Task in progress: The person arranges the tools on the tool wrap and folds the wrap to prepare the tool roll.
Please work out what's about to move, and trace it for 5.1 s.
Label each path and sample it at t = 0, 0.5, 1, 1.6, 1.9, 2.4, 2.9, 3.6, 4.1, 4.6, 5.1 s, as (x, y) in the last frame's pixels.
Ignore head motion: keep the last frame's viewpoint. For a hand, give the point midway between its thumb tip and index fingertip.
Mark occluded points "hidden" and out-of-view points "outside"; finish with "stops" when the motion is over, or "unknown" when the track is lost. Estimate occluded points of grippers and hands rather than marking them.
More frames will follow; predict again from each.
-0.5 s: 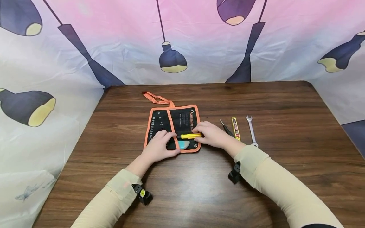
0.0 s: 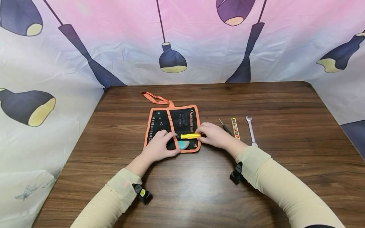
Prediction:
yellow-handled screwdriver: (188, 136) (187, 136) (184, 137) (182, 137) (182, 136) (182, 137) (182, 137) (180, 136) stops
right hand: (192, 137) (190, 137) (185, 138) (181, 138) (183, 138) (184, 138) (183, 138) (179, 138) (175, 136) stops

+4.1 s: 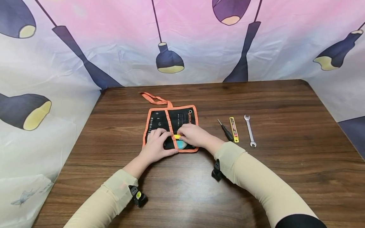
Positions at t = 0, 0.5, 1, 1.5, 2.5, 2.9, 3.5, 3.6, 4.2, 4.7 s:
right hand: (174, 137) (173, 136) (172, 135) (173, 135) (220, 122) (234, 124) (244, 134) (245, 135) (252, 136) (254, 136)

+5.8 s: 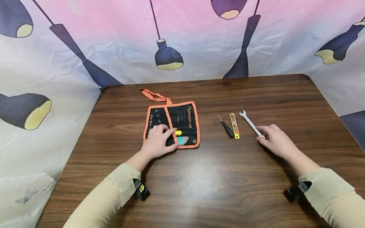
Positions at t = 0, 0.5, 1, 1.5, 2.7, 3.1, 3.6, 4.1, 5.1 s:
silver open-end wrench: (252, 125) (253, 124) (255, 123) (254, 122) (252, 115) (253, 114) (247, 111) (234, 112) (206, 116)
right hand: (253, 133) (256, 131) (256, 127) (258, 126) (253, 118) (254, 116) (247, 113) (234, 114) (205, 117)

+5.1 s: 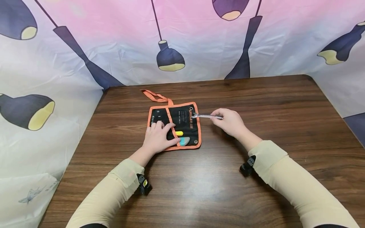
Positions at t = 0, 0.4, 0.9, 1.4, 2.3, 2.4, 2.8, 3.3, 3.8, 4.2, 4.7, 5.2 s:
silver open-end wrench: (207, 117) (197, 123) (192, 125) (185, 125) (181, 126) (180, 126) (178, 126) (176, 126) (176, 126) (181, 127) stops
right hand: (207, 117) (197, 123) (191, 124) (185, 124) (180, 125) (180, 125) (177, 126) (175, 126) (174, 127) (184, 127) (189, 127) (187, 127)

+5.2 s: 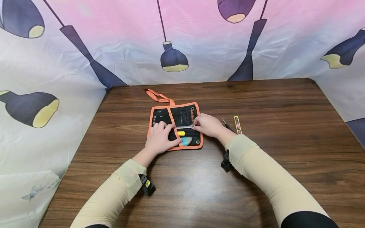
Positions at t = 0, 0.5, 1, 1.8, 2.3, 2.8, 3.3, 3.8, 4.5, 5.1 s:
right hand: (189, 128) (185, 128) (179, 128) (179, 128) (179, 129) (181, 127) (192, 119) (210, 116) (227, 117) (236, 126)

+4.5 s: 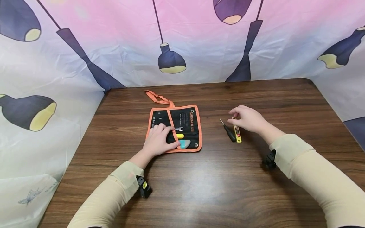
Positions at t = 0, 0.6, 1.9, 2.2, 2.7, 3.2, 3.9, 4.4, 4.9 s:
flat yellow blade case: (237, 131) (237, 130) (240, 128) (240, 126) (239, 125) (237, 122) (215, 117) (204, 116) (192, 119)
right hand: (225, 118) (233, 127) (240, 130) (239, 131) (241, 130) (239, 126) (218, 121) (207, 119) (195, 122)

